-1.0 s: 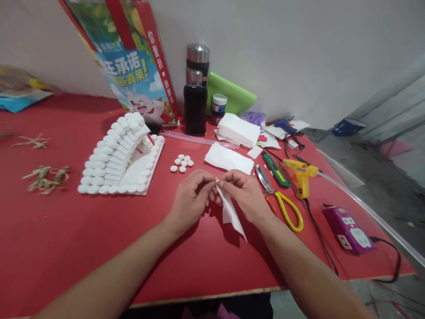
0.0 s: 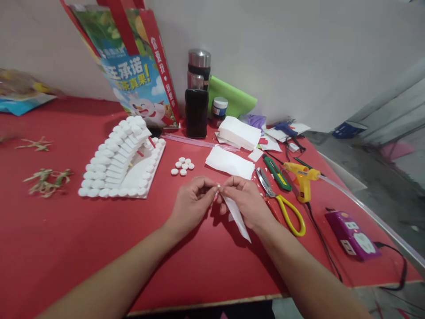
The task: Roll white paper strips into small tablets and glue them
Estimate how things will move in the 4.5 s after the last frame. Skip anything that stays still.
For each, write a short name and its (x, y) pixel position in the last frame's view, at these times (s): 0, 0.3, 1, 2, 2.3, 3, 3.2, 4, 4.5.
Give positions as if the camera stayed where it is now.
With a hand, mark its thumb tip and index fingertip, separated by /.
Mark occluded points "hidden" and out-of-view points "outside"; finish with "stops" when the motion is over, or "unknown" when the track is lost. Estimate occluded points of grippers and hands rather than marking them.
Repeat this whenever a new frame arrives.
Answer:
left hand: (219, 187)/(218, 192) (216, 186)/(216, 191) (217, 186)/(216, 192) (220, 189)/(219, 194) (221, 188)/(219, 195) (218, 187)/(217, 188) (220, 187)/(219, 189) (216, 185)/(217, 189) (217, 190)/(225, 187)

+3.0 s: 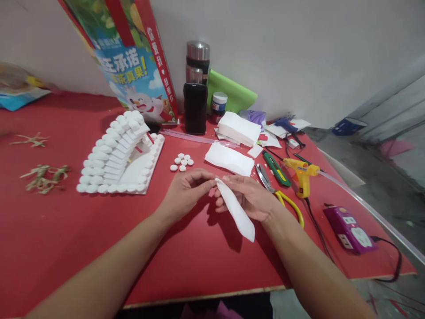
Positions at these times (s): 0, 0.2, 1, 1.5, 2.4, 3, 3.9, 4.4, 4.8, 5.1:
white paper strip: (235, 209) (235, 209) (227, 214) (233, 212) (236, 213) (234, 207) (235, 207) (232, 207) (230, 209) (238, 213)
right hand: (220, 178)/(217, 187) (220, 182)/(220, 186) (214, 184)/(216, 190) (220, 180)/(220, 184) (218, 183)/(220, 187) (219, 182)/(219, 187) (219, 179)/(217, 190) (213, 185)/(221, 190) (215, 184)/(218, 192) (221, 186)/(221, 192)

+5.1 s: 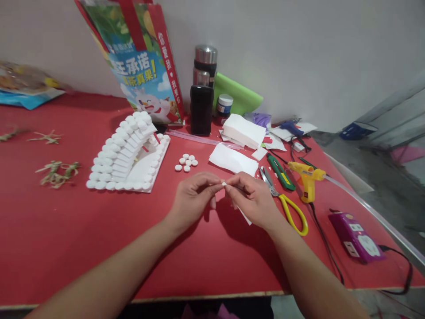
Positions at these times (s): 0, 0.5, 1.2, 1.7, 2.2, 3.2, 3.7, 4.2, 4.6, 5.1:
white paper strip: (242, 214) (222, 184) (233, 200) (237, 206) (221, 183) (223, 184) (221, 184) (224, 188) (235, 197) (234, 196)
left hand: (222, 186)/(224, 188) (222, 184)/(221, 186) (219, 181)/(219, 181) (220, 184)/(220, 184) (223, 184)/(217, 185) (226, 186)/(227, 188) (224, 185)/(224, 185) (220, 181)/(222, 181) (220, 182)/(222, 185) (225, 183)/(221, 185)
right hand: (225, 186)/(225, 192) (223, 184)/(226, 189) (234, 169)/(222, 179) (226, 186)/(217, 188) (222, 185)/(225, 192) (225, 185)/(225, 189) (225, 184)/(223, 189) (225, 179)/(221, 185) (228, 177)/(220, 187) (223, 183)/(219, 189)

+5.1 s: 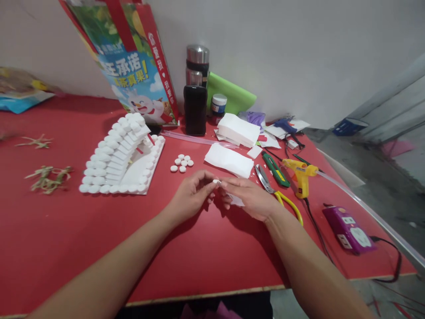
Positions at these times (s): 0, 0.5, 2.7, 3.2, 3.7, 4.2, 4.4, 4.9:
white paper strip: (230, 195) (216, 182) (224, 182) (223, 181) (221, 181) (217, 182) (222, 185) (225, 195)
left hand: (221, 183)/(216, 184) (221, 183)/(215, 184) (216, 178)/(209, 180) (217, 181)/(208, 186) (217, 182)/(210, 186) (216, 182)/(208, 184) (217, 184)/(209, 186) (221, 189)/(213, 191)
right hand: (218, 183)/(215, 189) (220, 184)/(218, 190) (233, 193)/(221, 167) (221, 184)/(219, 168) (224, 185)/(216, 176) (231, 187)/(220, 188) (237, 176)/(228, 176) (218, 182)/(217, 200)

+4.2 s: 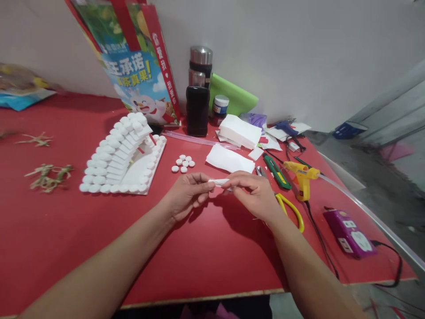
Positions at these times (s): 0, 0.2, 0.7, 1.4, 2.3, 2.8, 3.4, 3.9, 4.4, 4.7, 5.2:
white paper strip: (220, 183) (225, 187) (227, 196) (221, 186) (218, 187) (221, 186) (219, 187) (229, 193) (225, 192) (221, 184) (217, 190)
left hand: (219, 184)/(210, 185) (220, 186)/(211, 187) (223, 191)/(215, 192) (224, 189)/(216, 191) (226, 192)/(219, 189) (223, 190)/(226, 188) (224, 191)/(220, 189) (221, 188)/(222, 184) (224, 189)/(221, 187) (224, 188)/(221, 186) (226, 195)/(215, 192)
right hand: (234, 188)/(222, 190) (240, 178)/(230, 178) (220, 184)/(220, 201) (220, 188)/(216, 195) (223, 190)/(220, 197) (224, 188)/(221, 196) (224, 192)/(220, 195) (229, 173)/(218, 185) (223, 189)/(214, 193) (222, 186)/(216, 188) (224, 193)/(219, 198)

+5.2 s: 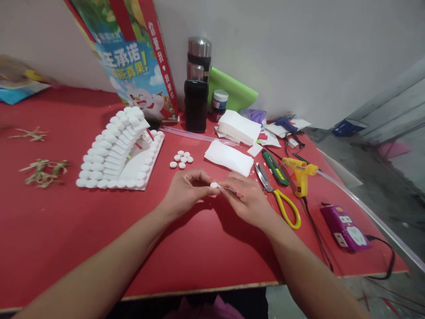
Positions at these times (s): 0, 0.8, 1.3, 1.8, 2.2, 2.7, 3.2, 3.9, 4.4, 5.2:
white paper strip: (214, 185) (224, 180) (222, 187) (222, 181) (224, 185) (222, 182) (221, 181) (218, 186) (223, 181) (218, 191)
left hand: (224, 190)/(213, 187) (219, 179)/(216, 185) (215, 190)/(217, 191) (217, 184)/(211, 188) (221, 185)/(214, 188) (222, 183)/(218, 184) (221, 184)/(223, 180) (227, 192)/(221, 184) (224, 184)/(224, 183) (218, 190)/(218, 195)
right hand: (221, 188)/(217, 194) (230, 169)/(226, 179) (225, 190)/(218, 188) (243, 168)/(236, 168) (217, 184)/(221, 189) (220, 185)/(221, 192) (224, 184)/(220, 188) (227, 190)/(218, 195) (221, 182)/(225, 194) (226, 191)/(222, 193)

